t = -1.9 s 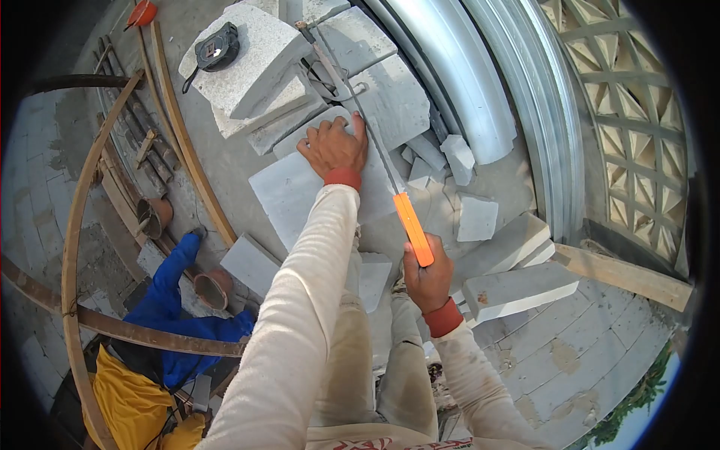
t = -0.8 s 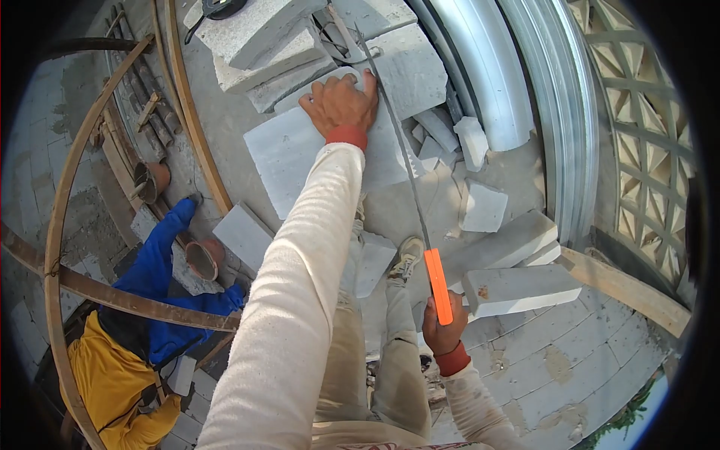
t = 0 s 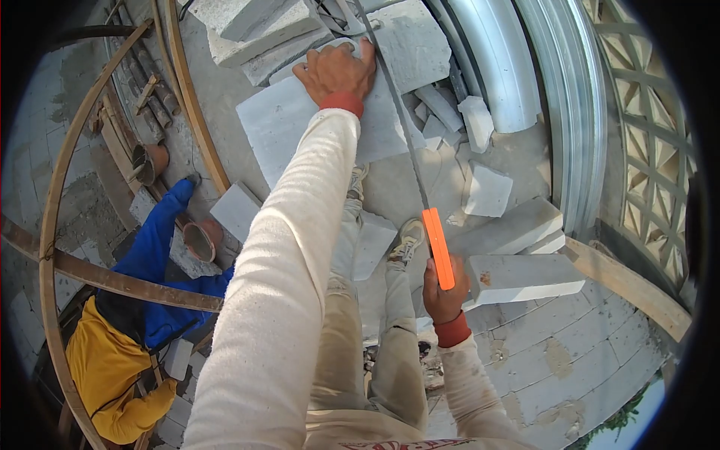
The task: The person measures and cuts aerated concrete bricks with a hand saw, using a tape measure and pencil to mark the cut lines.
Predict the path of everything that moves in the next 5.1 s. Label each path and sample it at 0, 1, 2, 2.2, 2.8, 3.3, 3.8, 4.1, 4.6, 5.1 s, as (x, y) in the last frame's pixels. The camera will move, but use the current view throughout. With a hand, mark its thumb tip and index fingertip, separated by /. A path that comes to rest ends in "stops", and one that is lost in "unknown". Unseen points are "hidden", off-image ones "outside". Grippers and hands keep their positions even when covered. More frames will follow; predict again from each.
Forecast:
hand saw with orange handle: (416, 169) (421, 201) (420, 208) (416, 159) (413, 165) (419, 181) (423, 197) (419, 188) (406, 134) (413, 157)
rectangular aerated concrete block: (315, 118) (331, 115) (337, 110) (332, 111) (323, 113) (324, 118) (320, 115) (313, 113) (321, 108) (323, 114)
right hand: (424, 261)/(434, 256) (426, 290)/(436, 287) (430, 300)/(439, 299) (429, 248)/(438, 248) (424, 258)/(431, 257) (430, 274)/(435, 276) (432, 294)/(438, 295) (428, 284)/(430, 287) (425, 243)/(429, 243) (430, 264)/(434, 265)

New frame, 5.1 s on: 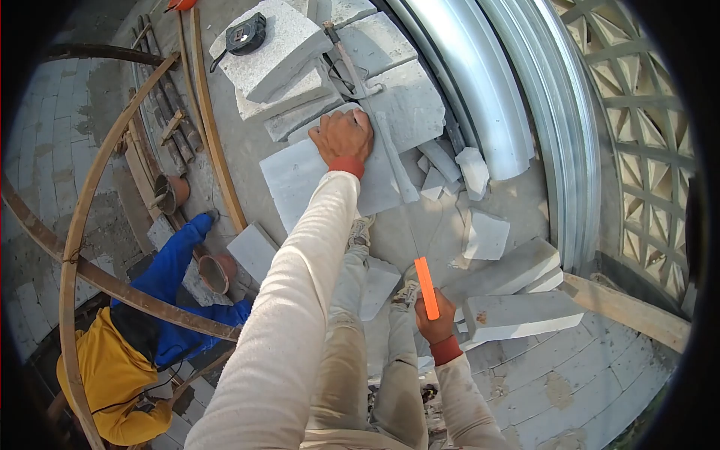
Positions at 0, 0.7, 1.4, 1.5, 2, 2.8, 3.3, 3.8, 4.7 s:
hand saw with orange handle: (406, 211) (413, 229) (405, 214) (418, 249) (418, 253) (409, 229) (410, 230) (409, 227) (368, 134)
rectangular aerated concrete block: (332, 174) (327, 176) (327, 174) (327, 175) (327, 174) (328, 171) (335, 170) (336, 173) (291, 132)
left hand: (358, 113)/(356, 124) (357, 112)/(355, 121) (355, 112)/(355, 122) (355, 112)/(354, 121) (355, 112)/(354, 121) (358, 114)/(357, 121) (358, 114)/(354, 118) (280, 194)/(287, 195) (293, 188)/(251, 126)
right hand: (419, 302)/(423, 303) (428, 321)/(429, 320) (421, 306)/(422, 305) (429, 339)/(431, 337) (431, 344)/(432, 340) (423, 319)/(425, 318) (424, 312)/(428, 310) (412, 316)/(424, 318) (382, 284)/(404, 296)

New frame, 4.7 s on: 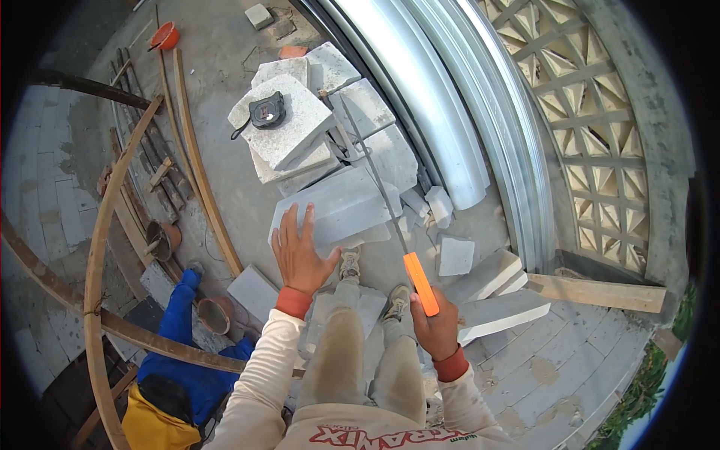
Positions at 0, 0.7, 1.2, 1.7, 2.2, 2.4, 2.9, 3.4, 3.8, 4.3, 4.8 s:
hand saw with orange handle: (393, 216) (420, 281) (417, 264) (411, 252) (411, 251) (417, 278) (408, 246) (405, 215) (416, 233) (407, 218) (403, 207)
left hand: (336, 246)/(306, 205) (377, 224)/(373, 197) (376, 227)/(374, 198) (375, 225)/(376, 197) (376, 220)/(373, 190) (376, 211)/(372, 183) (375, 212)/(371, 185) (382, 224)/(377, 196) (386, 211)/(376, 187) (385, 212)/(377, 190) (385, 209)/(379, 185)
right hand: (410, 296)/(421, 301) (441, 377)/(447, 371) (439, 357)/(449, 355) (429, 343)/(440, 340) (430, 342)/(439, 343) (440, 370)/(448, 372) (428, 334)/(437, 337) (409, 284)/(418, 288) (432, 317)/(442, 324) (424, 294)/(433, 298) (421, 282)/(428, 291)

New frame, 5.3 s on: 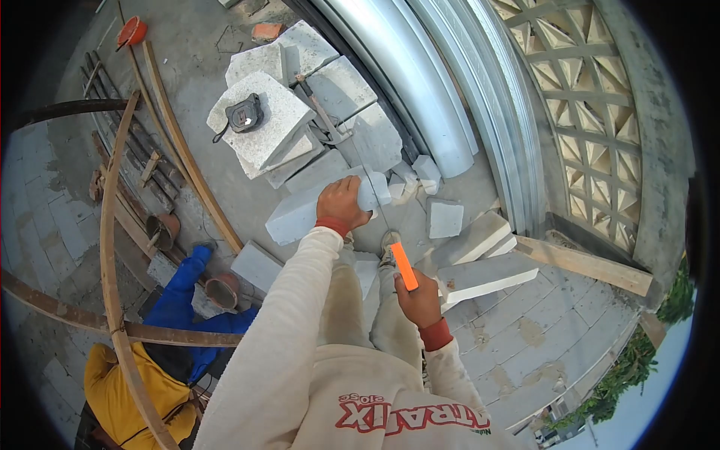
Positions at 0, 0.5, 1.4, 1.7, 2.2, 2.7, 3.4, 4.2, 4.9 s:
hand saw with orange handle: (380, 208) (384, 211) (377, 207) (398, 254) (402, 253) (411, 266) (414, 259) (386, 199) (369, 153)
rectangular aerated concrete block: (314, 208) (317, 208) (316, 208) (317, 208) (325, 213) (333, 211) (342, 205) (352, 198) (352, 200)
right hand: (397, 277)/(403, 284) (399, 276)/(403, 278) (396, 262)/(399, 268) (416, 323)/(419, 327) (413, 311)/(417, 315) (417, 315)/(419, 315) (418, 307)/(419, 308) (400, 255)/(404, 257) (393, 205)/(397, 206)

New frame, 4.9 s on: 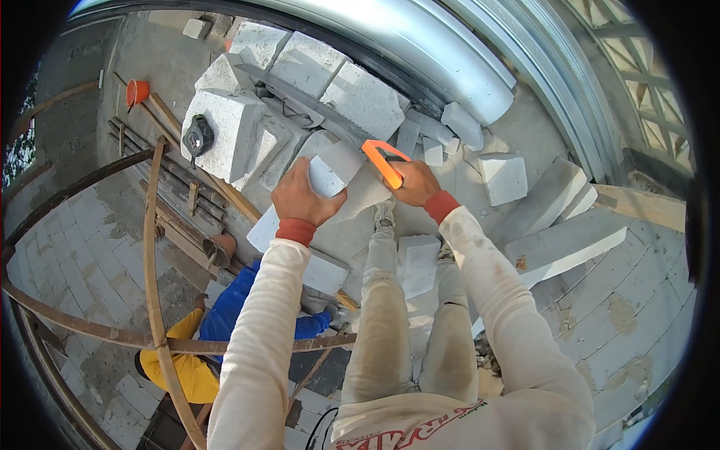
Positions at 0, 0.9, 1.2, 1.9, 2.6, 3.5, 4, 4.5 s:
hand saw with orange handle: (335, 121) (323, 112) (323, 112) (323, 112) (323, 112) (323, 112) (323, 112) hidden
rectangular aerated concrete block: (306, 189) (289, 209) (278, 233) (261, 289) (236, 227) (246, 224) stops
black tape measure: (198, 136) (198, 136) (198, 136) (198, 136) (198, 136) (198, 136) (195, 138) (212, 268)
left hand: (344, 188)/(313, 162) (318, 202)/(298, 172) (306, 231)/(279, 201) (265, 302)/(257, 313) (238, 235)/(232, 245) (270, 257)/(267, 262) (304, 326)/(312, 325) (239, 330)/(246, 319)
right hand: (385, 179)/(393, 178) (371, 204)/(369, 175) (379, 198)/(362, 163) (442, 236)/(436, 225) (372, 278)/(377, 272) (264, 237)/(266, 227) (200, 152)/(176, 136) (212, 285)/(211, 268)

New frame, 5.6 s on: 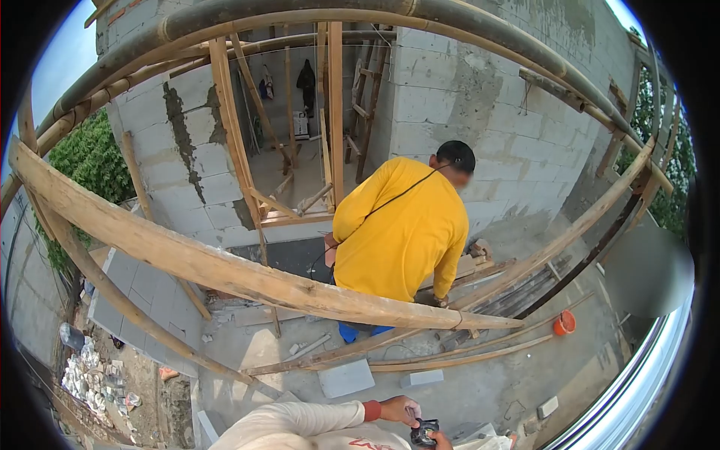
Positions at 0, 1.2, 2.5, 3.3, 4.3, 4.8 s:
black tape measure: (424, 433) (417, 412) (435, 420) (522, 358) (518, 368) (457, 429)
left hand: (417, 426)/(417, 419) (418, 404)/(418, 393) (432, 406)/(428, 399) (516, 349)/(509, 346) (512, 359)/(509, 353) (456, 423)/(464, 414)
right hand: (421, 428)/(425, 421) (413, 410)/(416, 399) (435, 404)/(424, 409) (518, 351)/(510, 360) (521, 367)/(511, 354) (459, 431)/(467, 419)

